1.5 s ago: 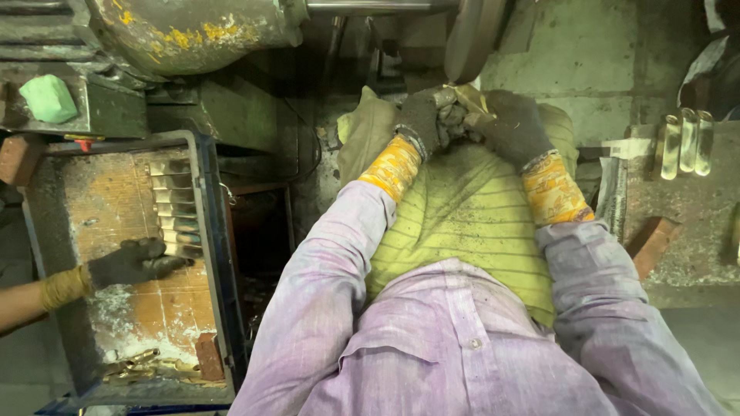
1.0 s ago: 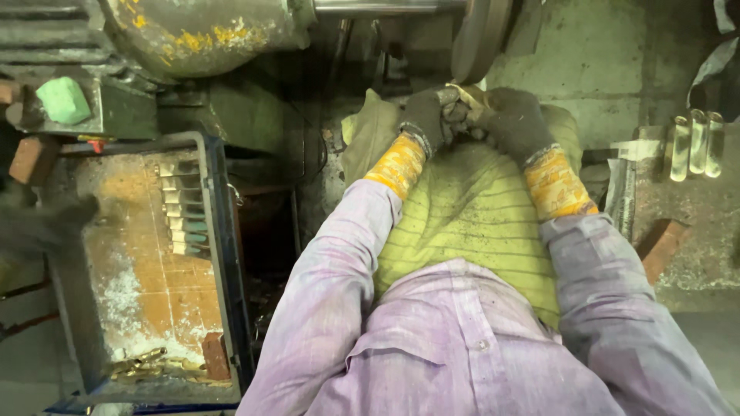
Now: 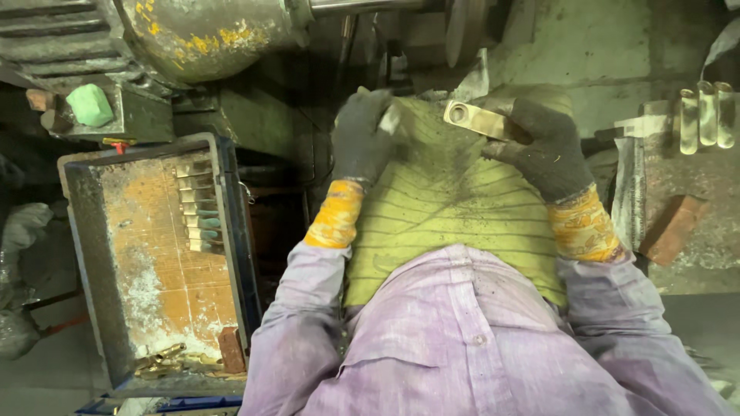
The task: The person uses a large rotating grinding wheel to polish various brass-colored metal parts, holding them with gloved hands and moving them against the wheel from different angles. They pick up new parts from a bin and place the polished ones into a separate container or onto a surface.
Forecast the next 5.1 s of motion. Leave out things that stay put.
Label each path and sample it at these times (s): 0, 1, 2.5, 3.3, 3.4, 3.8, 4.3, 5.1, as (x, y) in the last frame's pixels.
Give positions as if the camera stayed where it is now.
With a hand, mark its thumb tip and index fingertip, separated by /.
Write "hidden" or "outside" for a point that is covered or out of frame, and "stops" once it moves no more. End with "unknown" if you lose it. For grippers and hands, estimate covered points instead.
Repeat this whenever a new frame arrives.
brass lever handle: (478, 119) (462, 82) (471, 127) (532, 90) (526, 103) (466, 76) (449, 82) (445, 83)
red-brown polishing compound bar: (672, 229) (672, 229) (672, 229) (672, 229) (672, 229) (672, 229) (666, 167) (473, 105)
left hand: (396, 109)/(391, 93) (435, 54)/(445, 73) (439, 104)/(447, 89) (496, 123)/(497, 97) (491, 113)/(500, 101) (453, 81)/(447, 72) (436, 73)/(435, 74) (428, 81)/(429, 82)
right hand: (484, 149)/(489, 110) (472, 94)/(469, 89) (471, 155)/(503, 141) (526, 101)/(523, 72) (503, 116)/(505, 103) (616, 147)/(644, 137) (682, 159)/(692, 155) (482, 85)/(466, 79)

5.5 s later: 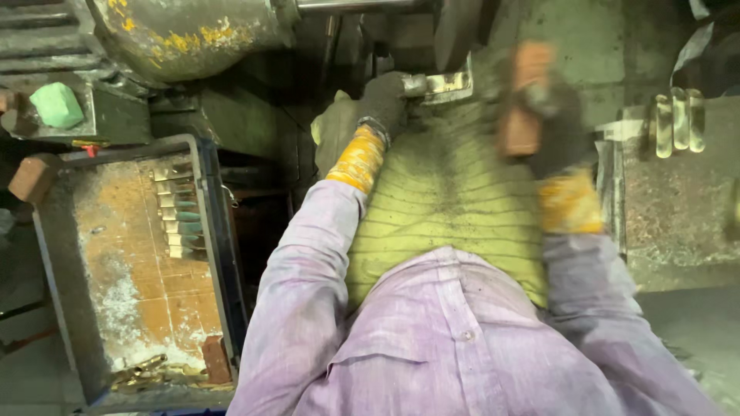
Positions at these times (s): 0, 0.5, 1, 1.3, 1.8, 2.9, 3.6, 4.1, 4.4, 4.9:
brass lever handle: (439, 84) (454, 103) (470, 123) (451, 118) (430, 103) (436, 91) (445, 92) (437, 91) (442, 92) (450, 90)
red-brown polishing compound bar: (527, 99) (695, 212) (675, 233) stops
left hand: (422, 83)/(419, 93) (416, 104)/(429, 99) (437, 109)/(455, 108) (420, 119)/(407, 99) (424, 110)/(417, 85) (434, 99)/(424, 87) (445, 98)/(430, 85) (435, 95)/(425, 84) (440, 95)/(428, 84) (449, 92)/(438, 86)
right hand: (513, 97)/(502, 73) (690, 198)/(704, 203) (483, 136)/(492, 114) (499, 100)/(479, 96) (450, 116)/(444, 105) (458, 98)/(453, 87) (463, 99)/(457, 93) (457, 96)/(450, 96) (460, 92)/(456, 96) (468, 95)/(462, 93)

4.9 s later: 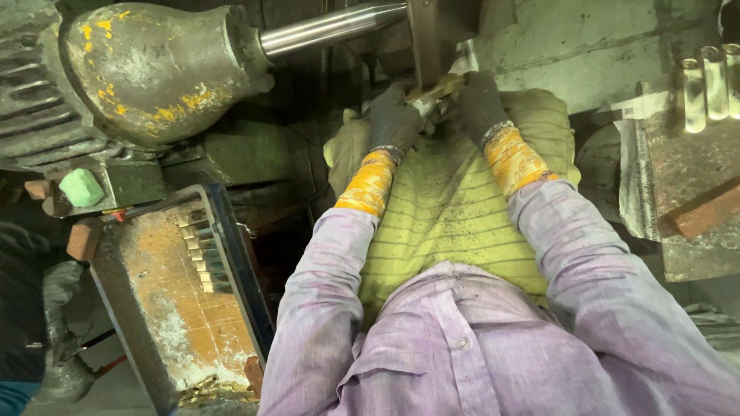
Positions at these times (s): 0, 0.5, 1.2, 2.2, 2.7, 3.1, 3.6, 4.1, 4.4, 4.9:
brass lever handle: (436, 90) (431, 95) (421, 98) (436, 165) (441, 125) (440, 103) (423, 102) (432, 100) (426, 105) (417, 104)
left hand: (432, 95)/(422, 89) (426, 93)/(419, 89) (408, 101)/(401, 90) (413, 134)/(421, 126) (402, 99)/(414, 103) (404, 78)/(413, 87) (387, 84)/(398, 92) (396, 79)/(406, 91) (392, 84)/(406, 90) (386, 84)/(397, 93)
right hand: (458, 91)/(452, 89) (453, 87)/(447, 80) (445, 101)/(442, 98) (431, 195)/(432, 133) (445, 153)/(453, 134) (440, 122)/(457, 104) (417, 120)/(432, 102) (428, 118)/(448, 98) (424, 123)/(442, 103) (409, 123)/(427, 103)

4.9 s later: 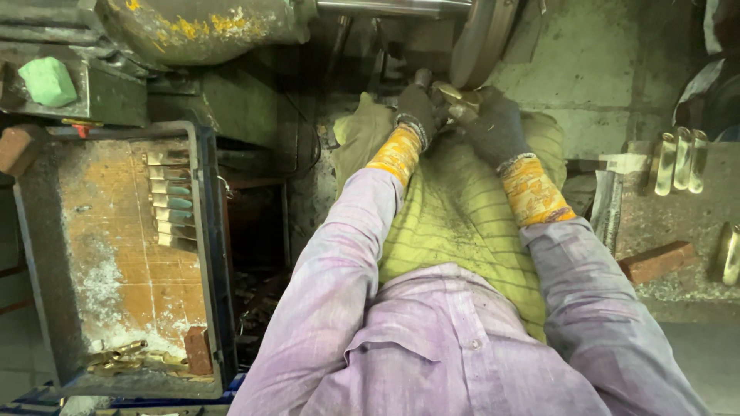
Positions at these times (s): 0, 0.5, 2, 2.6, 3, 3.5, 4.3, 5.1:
brass lever handle: (457, 97) (473, 98) (467, 97) (469, 96) (480, 92) (475, 95) (469, 95) (491, 151)
left hand: (427, 72)/(435, 84) (438, 67)/(452, 85) (430, 67)/(441, 91) (435, 60)/(446, 85) (438, 65)/(454, 83) (437, 62)/(454, 86) (437, 66)/(444, 85) (496, 96)/(501, 88)
right hand: (454, 110)/(472, 97) (471, 109)/(489, 102) (466, 105)/(484, 94) (470, 104)/(487, 96) (480, 104)/(500, 102) (476, 102)/(492, 94) (467, 100)/(481, 102) (465, 202)/(486, 172)

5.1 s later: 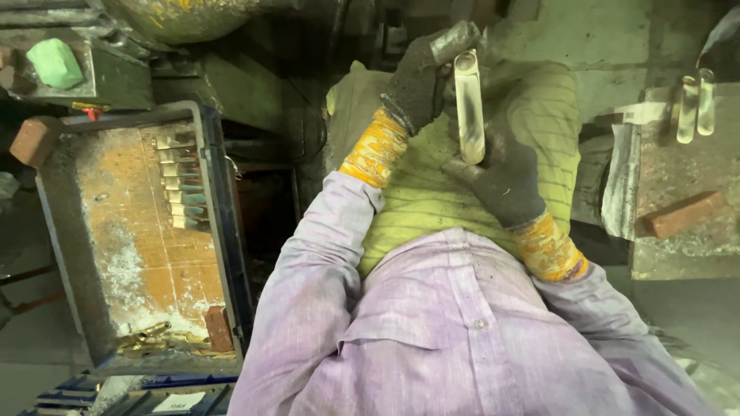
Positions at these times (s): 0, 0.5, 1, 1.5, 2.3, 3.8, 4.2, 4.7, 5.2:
brass lever handle: (469, 107) (473, 115) (477, 114) (478, 116) (489, 80) (474, 49) (486, 61) (499, 101) (488, 78)
left hand: (470, 46)/(477, 38) (472, 50)/(485, 48) (470, 43)/(489, 45) (475, 47)/(490, 44) (451, 48)/(464, 54) (438, 12)/(451, 38) (435, 29)/(454, 47) (461, 84)/(463, 63) (450, 35)/(462, 52)
right hand: (444, 165)/(465, 130) (445, 174)/(476, 137) (447, 171)/(477, 140) (451, 171)/(477, 139) (512, 88)/(503, 77) (501, 41)/(493, 46) (512, 72)/(498, 59) (512, 113)/(509, 82) (491, 100)/(507, 76)

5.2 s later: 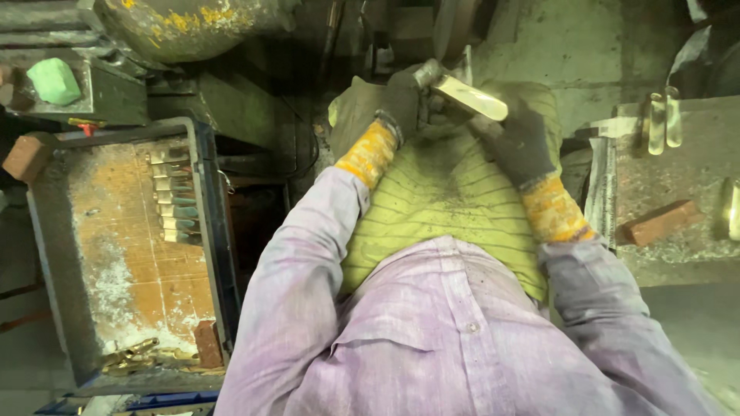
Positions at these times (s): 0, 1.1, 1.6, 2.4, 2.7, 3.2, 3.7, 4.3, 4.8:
brass lever handle: (469, 98) (444, 80) (459, 69) (447, 77) (449, 73) (459, 72) stops
left hand: (434, 60)/(445, 75) (402, 54)/(414, 63) (430, 54)/(429, 61) (402, 46)/(413, 60) (414, 42)/(429, 61) (431, 53)/(431, 62) (446, 74)/(433, 66) (433, 48)/(438, 65) (425, 40)/(440, 71)
right hand: (472, 119)/(487, 97) (434, 81)/(461, 87) (453, 83)/(475, 72) (438, 79)/(462, 86) (446, 73)/(461, 60) (450, 80)/(471, 75) (456, 80)/(477, 85) (454, 74)/(474, 75) (452, 72)/(476, 66)

